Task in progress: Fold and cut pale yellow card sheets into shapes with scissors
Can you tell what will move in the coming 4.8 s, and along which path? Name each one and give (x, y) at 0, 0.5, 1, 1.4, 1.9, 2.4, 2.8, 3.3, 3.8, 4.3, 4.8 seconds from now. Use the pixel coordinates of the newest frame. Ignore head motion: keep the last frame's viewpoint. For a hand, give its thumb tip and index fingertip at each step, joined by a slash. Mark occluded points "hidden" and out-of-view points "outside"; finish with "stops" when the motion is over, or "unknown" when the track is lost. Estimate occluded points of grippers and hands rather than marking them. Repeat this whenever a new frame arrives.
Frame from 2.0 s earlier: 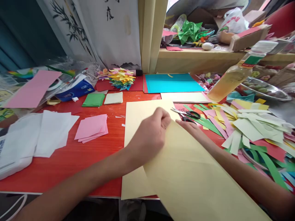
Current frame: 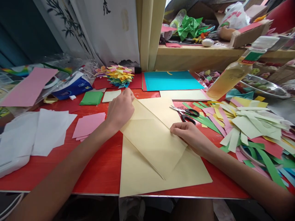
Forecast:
creased pale yellow card sheet: (153, 136) (125, 104) (177, 171) (189, 177) (183, 171) (162, 147) (150, 132) (125, 99) (160, 147) (187, 177) (187, 174)
left hand: (130, 97)/(133, 100) (99, 79)/(105, 82) (152, 103)/(150, 111) (165, 125)/(163, 129) (160, 119)/(158, 122) (140, 104)/(141, 107) (127, 94)/(129, 97) (91, 73)/(96, 74) (151, 97)/(151, 106) (166, 124)/(164, 130) (163, 122)/(161, 126)

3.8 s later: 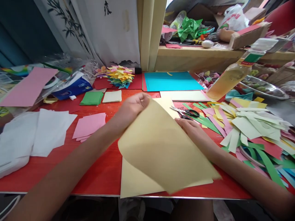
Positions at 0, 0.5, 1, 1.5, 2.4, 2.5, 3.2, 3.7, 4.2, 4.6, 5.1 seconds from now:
creased pale yellow card sheet: (161, 147) (188, 177) (188, 175) (169, 158) (144, 129) (144, 129) (146, 120) (148, 115) (152, 116) (146, 118) (140, 122)
left hand: (152, 98)/(152, 107) (166, 125)/(165, 130) (164, 123)/(162, 126) (148, 111)/(148, 113) (122, 93)/(124, 94) (120, 93)/(123, 93) unknown
right hand: (174, 120)/(171, 128) (170, 128)/(170, 138) (172, 132)/(176, 141) (172, 134)/(179, 141) (171, 132)/(174, 139) (171, 132)/(174, 139) (172, 123)/(168, 120) (181, 116)/(175, 113) (186, 112)/(183, 111) (164, 142)/(162, 135) (160, 150)/(159, 126)

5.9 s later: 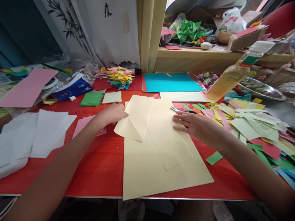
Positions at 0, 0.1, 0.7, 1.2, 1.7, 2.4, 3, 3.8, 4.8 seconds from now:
creased pale yellow card sheet: (136, 117) (137, 117) (155, 114) (155, 133) (166, 134) (164, 122) (160, 157) (162, 151) (163, 140)
flat pale yellow card sheet: (167, 141) (167, 141) (193, 112) (175, 136) (168, 134) (166, 122) (168, 154) (164, 151) (166, 140)
left hand: (128, 116)/(122, 118) (130, 115)/(125, 118) (145, 113)/(142, 117) (160, 134)/(154, 138) (158, 127)/(153, 130) (156, 119)/(151, 123) (148, 117)/(152, 112) (136, 113)/(145, 113) (146, 108)/(150, 100)
right hand: (184, 114)/(177, 113) (184, 113)/(177, 113) (204, 103)/(198, 105) (179, 118)/(171, 119) (175, 122)/(173, 127) (179, 118)/(176, 120) (169, 133)/(169, 139) (169, 133)/(164, 123) (176, 119)/(171, 112)

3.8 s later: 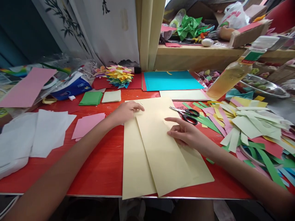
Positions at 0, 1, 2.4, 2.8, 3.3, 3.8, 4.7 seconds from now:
creased pale yellow card sheet: (161, 150) (163, 139) (165, 133) (170, 125) (168, 133) (168, 134) (165, 137)
flat pale yellow card sheet: (164, 150) (165, 139) (167, 133) (171, 125) (169, 133) (169, 134) (166, 137)
left hand: (135, 112)/(144, 112) (145, 106)/(149, 99) (148, 107)/(146, 98) (157, 121)/(156, 120) (150, 108)/(147, 98) (145, 106)/(148, 99) (145, 104)/(143, 105)
right hand: (169, 132)/(164, 121) (176, 118)/(171, 110) (175, 122)/(168, 117) (181, 116)/(173, 113) (176, 120)/(169, 118) (175, 121)/(168, 117) (174, 124)/(166, 122)

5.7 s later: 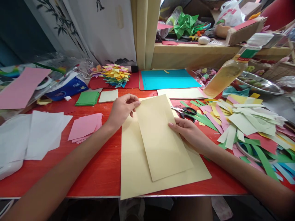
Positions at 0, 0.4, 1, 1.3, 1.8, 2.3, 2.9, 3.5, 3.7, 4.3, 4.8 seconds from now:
creased pale yellow card sheet: (162, 137) (162, 137) (163, 136) (163, 136) (165, 129) (165, 119) (169, 115) (169, 113) (166, 114) (148, 94) (133, 81)
flat pale yellow card sheet: (163, 137) (163, 137) (164, 136) (164, 136) (166, 129) (166, 119) (170, 115) (170, 113) (166, 114) (148, 94) (133, 81)
black-handled scissors: (184, 112) (184, 112) (184, 112) (184, 112) (184, 112) (184, 112) (184, 112) (184, 112) (184, 112) (184, 115) (191, 102)
left hand: (141, 103)/(140, 103) (141, 103)/(140, 103) (140, 100)/(141, 101) (140, 100)/(142, 101) (147, 106)/(144, 103) (156, 116)/(152, 119) (162, 126)/(160, 124) (164, 125)/(165, 123) (161, 120)/(161, 119) (145, 105)/(144, 104) (133, 95)/(134, 94)
right hand: (169, 124)/(161, 122) (169, 124)/(161, 123) (170, 122)/(162, 121) (171, 122)/(162, 121) (174, 118)/(166, 116) (176, 117)/(169, 113) (180, 113)/(173, 110) (181, 112)/(173, 110) (179, 113)/(171, 112) (187, 118)/(186, 115) (190, 106)/(185, 101)

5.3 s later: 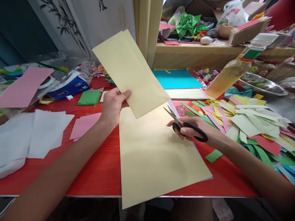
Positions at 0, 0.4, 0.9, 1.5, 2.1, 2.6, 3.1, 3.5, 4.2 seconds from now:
creased pale yellow card sheet: (130, 74) (135, 72) (135, 71) (137, 72) (135, 70) (136, 69) (135, 68) stops
flat pale yellow card sheet: (130, 74) (135, 72) (135, 71) (137, 72) (135, 70) (136, 69) (135, 68) stops
left hand: (132, 90)/(133, 88) (137, 92)/(137, 89) (137, 92)/(137, 90) (139, 93)/(139, 91) (139, 93)/(138, 91) stops
right hand: (177, 129)/(169, 128) (178, 125)/(171, 125) (178, 125)/(171, 126) (176, 125)/(171, 126) (176, 125)/(171, 127) (175, 126)/(171, 127) (175, 125)/(172, 127) (174, 126)/(173, 129) (172, 128)/(173, 133)

